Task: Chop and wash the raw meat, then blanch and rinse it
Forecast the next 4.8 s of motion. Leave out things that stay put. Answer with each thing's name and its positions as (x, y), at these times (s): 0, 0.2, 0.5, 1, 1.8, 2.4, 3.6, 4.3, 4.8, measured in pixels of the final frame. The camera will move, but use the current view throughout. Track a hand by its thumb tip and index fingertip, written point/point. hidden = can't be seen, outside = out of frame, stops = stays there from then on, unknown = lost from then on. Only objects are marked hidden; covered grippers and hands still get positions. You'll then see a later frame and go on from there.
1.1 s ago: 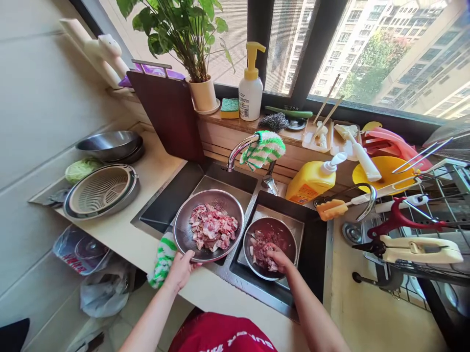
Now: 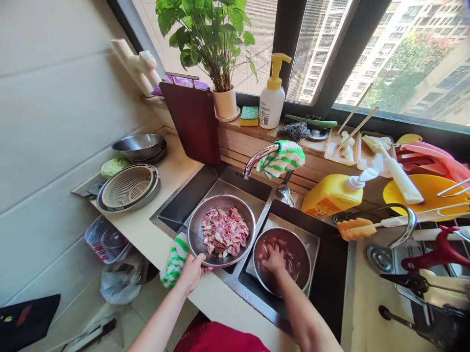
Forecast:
right hand: (263, 261)/(266, 247) (265, 262)/(266, 256) (276, 261)/(275, 255) (250, 233)/(249, 218) unknown

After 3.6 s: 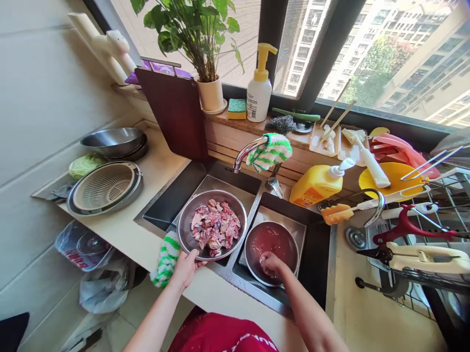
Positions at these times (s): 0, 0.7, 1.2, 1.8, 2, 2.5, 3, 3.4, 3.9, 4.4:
right hand: (260, 264)/(262, 260) (263, 243)/(261, 236) (247, 252)/(249, 250) (242, 228)/(240, 218) (269, 230)/(265, 225) (259, 260)/(257, 259) unknown

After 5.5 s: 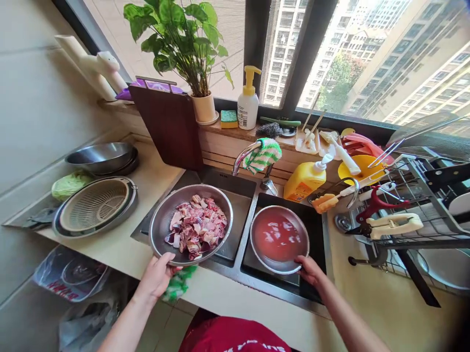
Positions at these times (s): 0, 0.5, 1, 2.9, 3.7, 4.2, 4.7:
wide steel strainer bowl: hidden (173, 213) hidden (189, 213) (210, 202) (215, 196) (213, 200)
round steel bowl: (279, 240) (267, 231) (239, 208) (214, 208) stops
pile of chopped raw meat: hidden (172, 216) hidden (189, 215) (207, 203) (215, 213) (215, 213)
right hand: (295, 261)/(297, 259) (285, 260)/(289, 248) (260, 231)/(272, 210) unknown

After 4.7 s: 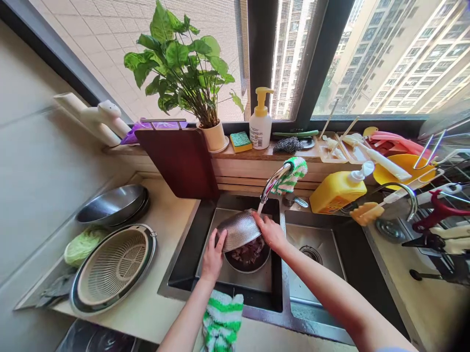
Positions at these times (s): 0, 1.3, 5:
wide steel strainer bowl: (239, 231) (255, 240) (86, 280)
pile of chopped raw meat: (248, 253) hidden (240, 243)
left hand: (216, 250)/(226, 232) (227, 234)/(229, 227) (236, 229)/(241, 235)
right hand: (264, 228)/(254, 214) (275, 258)/(274, 254) unknown

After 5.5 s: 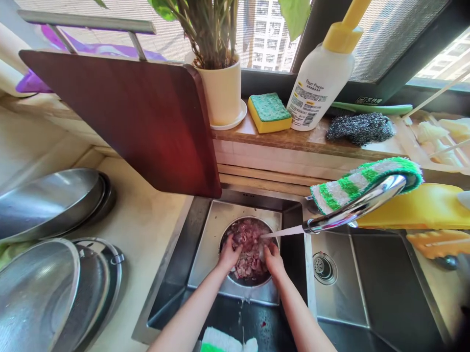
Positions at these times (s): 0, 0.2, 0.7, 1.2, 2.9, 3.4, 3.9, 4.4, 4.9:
left hand: (244, 244)/(238, 235) (250, 236)/(245, 234) (244, 261)/(246, 242) (252, 253)/(248, 238) unknown
right hand: (264, 246)/(264, 243) (255, 235)/(248, 240) (252, 257)/(253, 240) (250, 244)/(250, 243) (342, 227)/(347, 209) (321, 239)/(332, 222) (276, 238)/(275, 234) (277, 244)/(275, 242) (276, 246)/(275, 244)

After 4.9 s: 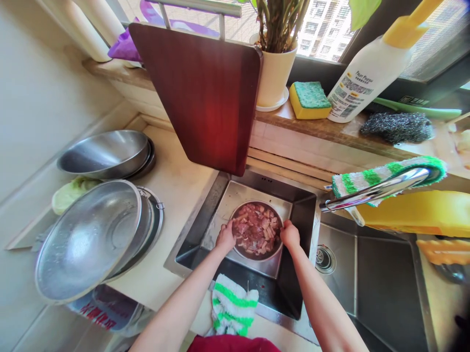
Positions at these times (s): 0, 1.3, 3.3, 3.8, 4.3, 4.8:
cream-handled kitchen shears: hidden hidden hidden hidden (328, 344) (262, 298)
single piece of raw meat: hidden hidden hidden hidden (242, 249) (253, 243)
left hand: (233, 236)/(232, 220) (236, 238)/(234, 221) (253, 233)/(249, 234) (253, 239)/(248, 238) (249, 240)/(247, 244) (256, 241)/(247, 237)
right hand: (284, 229)/(282, 228) (282, 231)/(281, 230) outside unknown

